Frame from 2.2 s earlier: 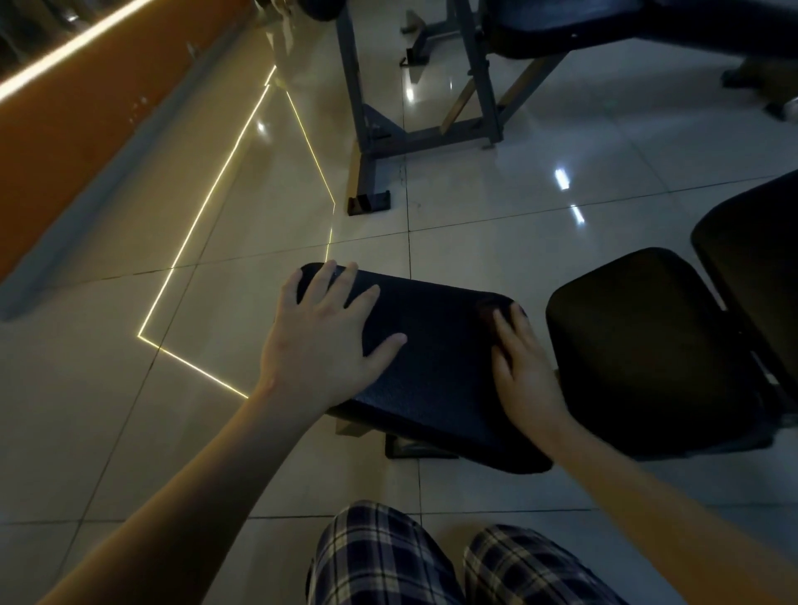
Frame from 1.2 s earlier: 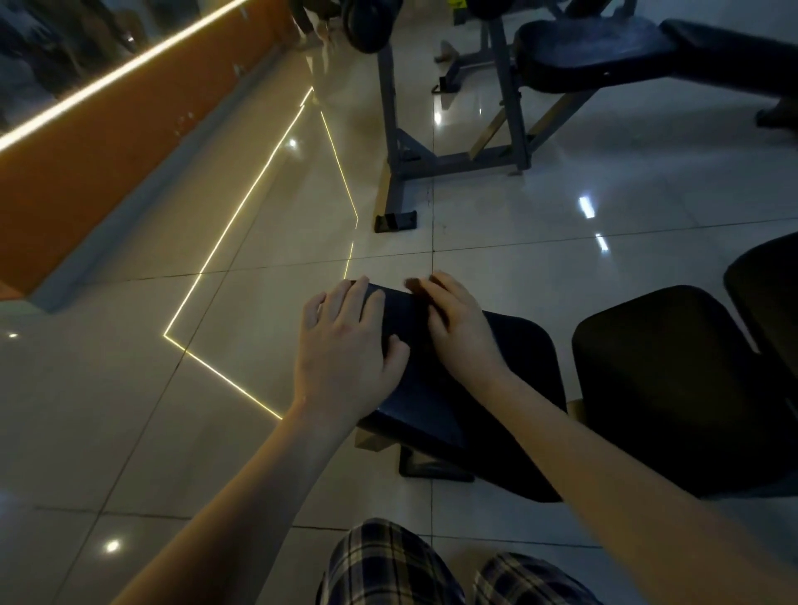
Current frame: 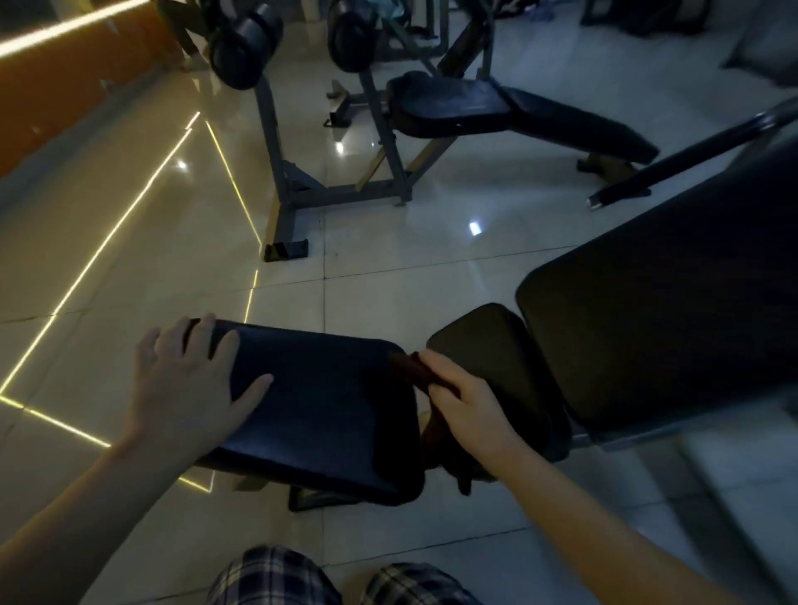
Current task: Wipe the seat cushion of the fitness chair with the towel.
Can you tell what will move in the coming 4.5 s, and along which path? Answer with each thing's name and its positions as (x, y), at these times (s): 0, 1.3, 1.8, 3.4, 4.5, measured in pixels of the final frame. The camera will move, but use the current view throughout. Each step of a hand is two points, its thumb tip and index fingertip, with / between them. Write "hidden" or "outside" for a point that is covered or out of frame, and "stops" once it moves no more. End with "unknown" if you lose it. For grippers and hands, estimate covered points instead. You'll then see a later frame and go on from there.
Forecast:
dark brown towel: (430, 409) outside outside outside outside
left hand: (266, 376)/(218, 361) (772, 324)/(752, 261) (782, 329)/(771, 262) (723, 329)/(750, 276) (724, 341)/(752, 286)
right hand: (431, 384)/(409, 353) outside outside outside outside

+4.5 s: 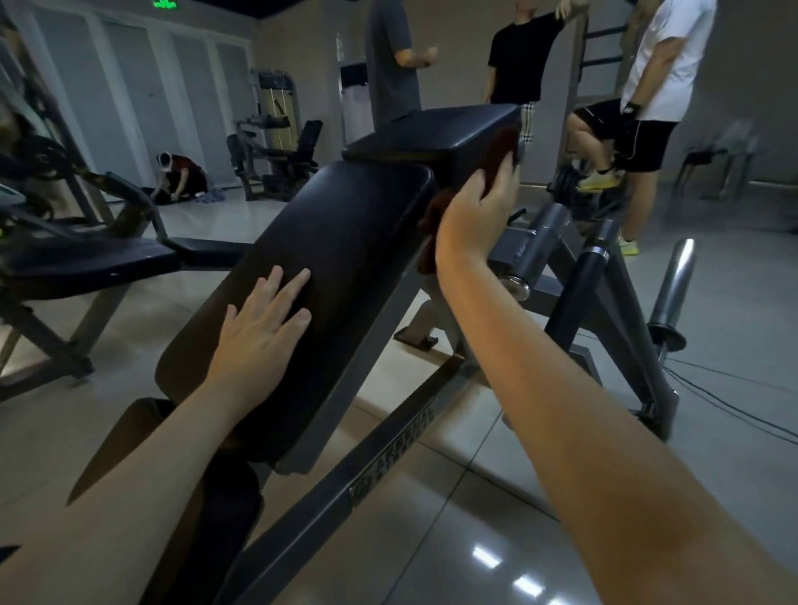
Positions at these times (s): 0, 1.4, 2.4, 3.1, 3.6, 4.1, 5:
dark brown towel: (464, 187) (398, 260) (280, 425) (208, 587) (216, 523) outside (200, 550)
left hand: (301, 310)/(309, 271) (306, 308)/(308, 268) (257, 374)/(258, 333) (139, 497)/(113, 455) (136, 500)/(111, 457) (140, 501)/(118, 459) (148, 471)/(137, 474)
right hand: (473, 180)/(498, 159) (384, 292)/(414, 242) (289, 452)/(295, 388) outside (240, 533)/(217, 500) outside (227, 519)/(189, 451)

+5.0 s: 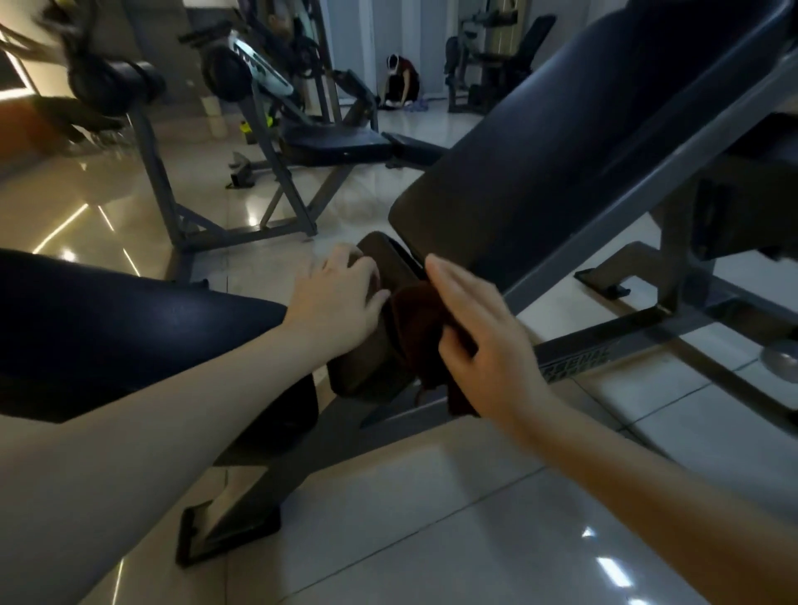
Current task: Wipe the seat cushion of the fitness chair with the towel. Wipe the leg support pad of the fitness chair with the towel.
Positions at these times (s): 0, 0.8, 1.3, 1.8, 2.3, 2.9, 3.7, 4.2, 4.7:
dark brown towel: (424, 334) (423, 230) outside hidden hidden hidden hidden hidden hidden
left hand: (383, 278)/(372, 281) (416, 169)/(438, 159) outside unknown
right hand: (444, 323)/(434, 255) (435, 214)/(430, 196) outside unknown

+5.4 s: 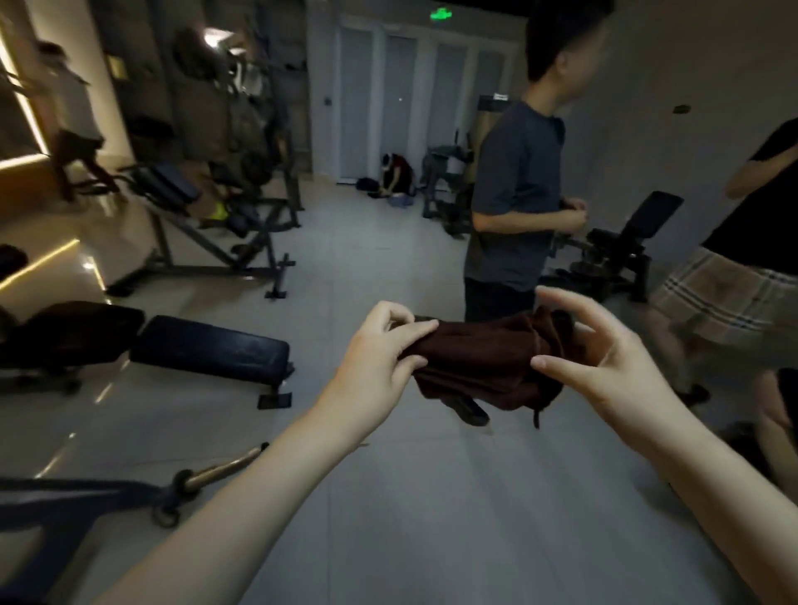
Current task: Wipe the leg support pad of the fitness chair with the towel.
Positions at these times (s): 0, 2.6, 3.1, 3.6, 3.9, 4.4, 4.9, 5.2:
dark brown towel: (489, 359) (0, 138) outside outside outside outside outside outside
left hand: (417, 357)/(432, 319) outside unknown
right hand: (530, 360)/(529, 297) outside unknown

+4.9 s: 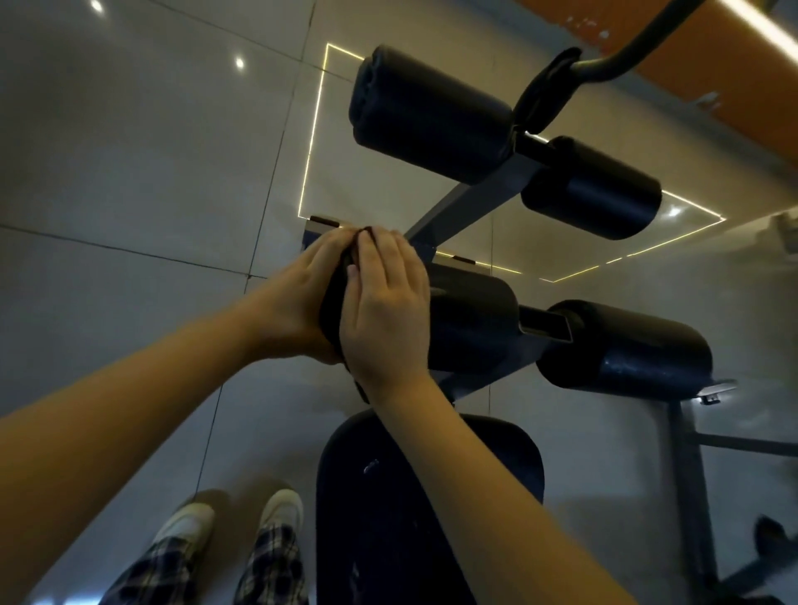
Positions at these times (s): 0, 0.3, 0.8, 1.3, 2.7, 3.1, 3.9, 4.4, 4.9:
dark brown towel: (359, 293) (466, 326) (344, 293) (374, 294) (392, 306) (414, 286) (422, 284) (409, 344) (421, 288)
left hand: (365, 357)/(369, 233) (354, 359)/(366, 239) (367, 362)/(365, 228) (357, 362)/(356, 228) (365, 332)/(371, 242) (359, 319)/(365, 247) (357, 315)/(364, 261) (370, 340)/(377, 273) (362, 334)/(383, 246)
right hand: (355, 264)/(365, 238) (471, 305)/(473, 272) (351, 299)/(367, 259) (355, 226)/(345, 243) (394, 318)/(402, 275) (403, 238)/(399, 255) (405, 241)/(401, 257) (423, 295)/(432, 265) (427, 241)/(415, 267)

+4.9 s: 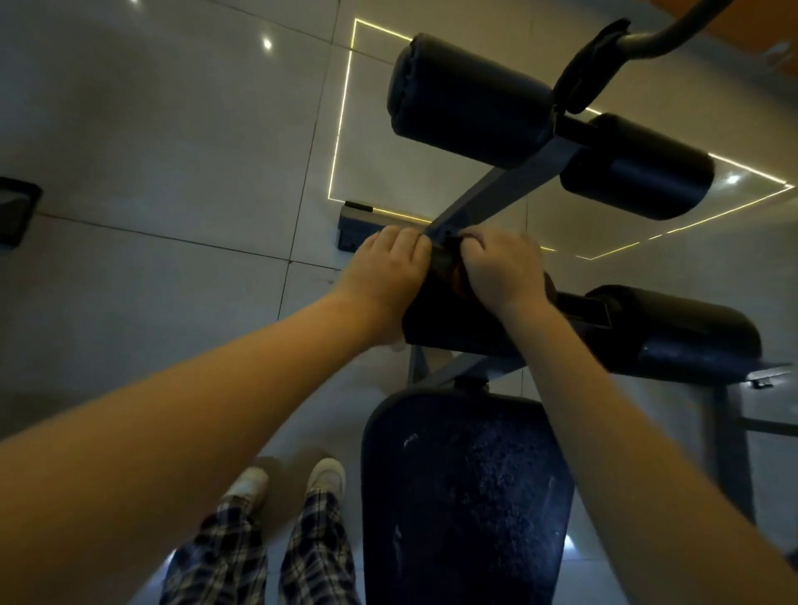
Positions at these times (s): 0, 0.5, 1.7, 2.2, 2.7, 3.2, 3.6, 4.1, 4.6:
dark brown towel: (461, 277) (483, 284) (496, 275) (492, 306) (486, 276) (446, 292) (439, 331) (448, 265) (451, 321)
left hand: (405, 320)/(424, 237) (409, 332)/(423, 241) (406, 335)/(414, 253) (417, 325)/(422, 259) (396, 341)/(407, 248) (406, 332)/(406, 243) (411, 322)/(419, 230) (412, 340)/(423, 235) (413, 351)/(423, 230)
right hand: (468, 233)/(456, 257) (487, 241)/(479, 257) (496, 248)/(491, 258) (500, 288)/(507, 259) (486, 245)/(474, 245) (434, 222)/(425, 241) (431, 335)/(450, 288) (434, 234)/(437, 248) (457, 270)/(462, 248)

